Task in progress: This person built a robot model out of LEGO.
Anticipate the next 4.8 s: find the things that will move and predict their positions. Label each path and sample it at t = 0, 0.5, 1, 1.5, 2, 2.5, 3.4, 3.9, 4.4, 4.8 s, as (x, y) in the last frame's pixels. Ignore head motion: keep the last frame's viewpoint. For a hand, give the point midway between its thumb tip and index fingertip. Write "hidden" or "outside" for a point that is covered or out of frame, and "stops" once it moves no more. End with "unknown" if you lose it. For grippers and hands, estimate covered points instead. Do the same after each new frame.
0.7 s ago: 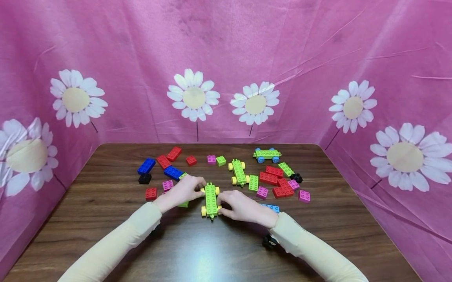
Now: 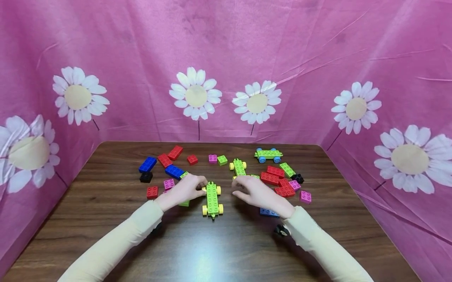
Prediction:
small pink square brick: (263, 192) (263, 192) (263, 190) (263, 190) (255, 183) (238, 182) (221, 186) (215, 187) stops
right hand: (237, 192) (261, 184) (267, 193) (269, 193) (261, 185) (242, 185) (225, 189) (219, 190) stops

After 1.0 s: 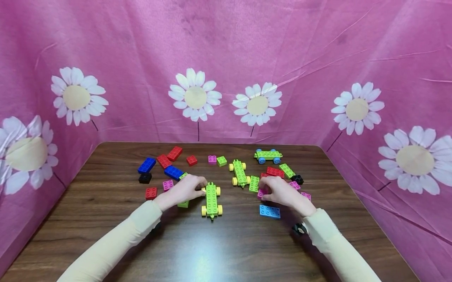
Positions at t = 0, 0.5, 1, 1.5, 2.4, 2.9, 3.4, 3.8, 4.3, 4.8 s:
small pink square brick: (262, 193) (262, 193) (254, 186) (237, 185) (219, 189) (214, 190) (212, 190) stops
right hand: (266, 195) (268, 196) (260, 188) (241, 188) (224, 191) (217, 193) stops

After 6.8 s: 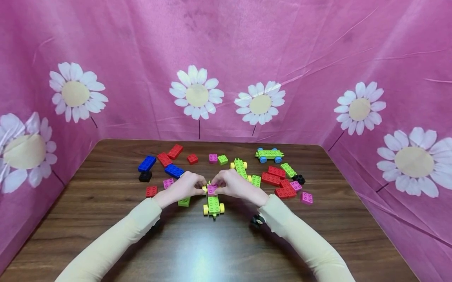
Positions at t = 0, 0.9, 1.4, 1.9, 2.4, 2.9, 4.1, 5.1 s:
lime green rectangular brick: (256, 181) (256, 181) (256, 181) (256, 181) (256, 181) (255, 186) (252, 191) (254, 191)
right hand: (216, 191) (216, 192) (216, 191) (222, 187) (247, 178) (258, 186) (259, 190) (258, 194)

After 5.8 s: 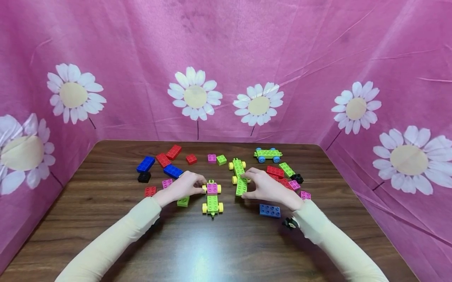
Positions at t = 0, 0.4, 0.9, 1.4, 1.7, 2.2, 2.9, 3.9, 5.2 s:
lime green rectangular brick: (242, 186) (227, 189) (217, 191) (216, 191) (216, 191) (213, 192) stops
right hand: (245, 188) (230, 190) (219, 194) stops

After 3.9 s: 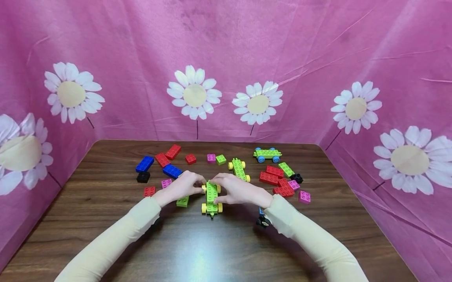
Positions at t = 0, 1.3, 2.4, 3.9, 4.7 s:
small red square brick: (190, 159) (190, 159) (190, 159) (192, 160) (201, 166)
left hand: (210, 190) (210, 190) (206, 186) (194, 161) (204, 169)

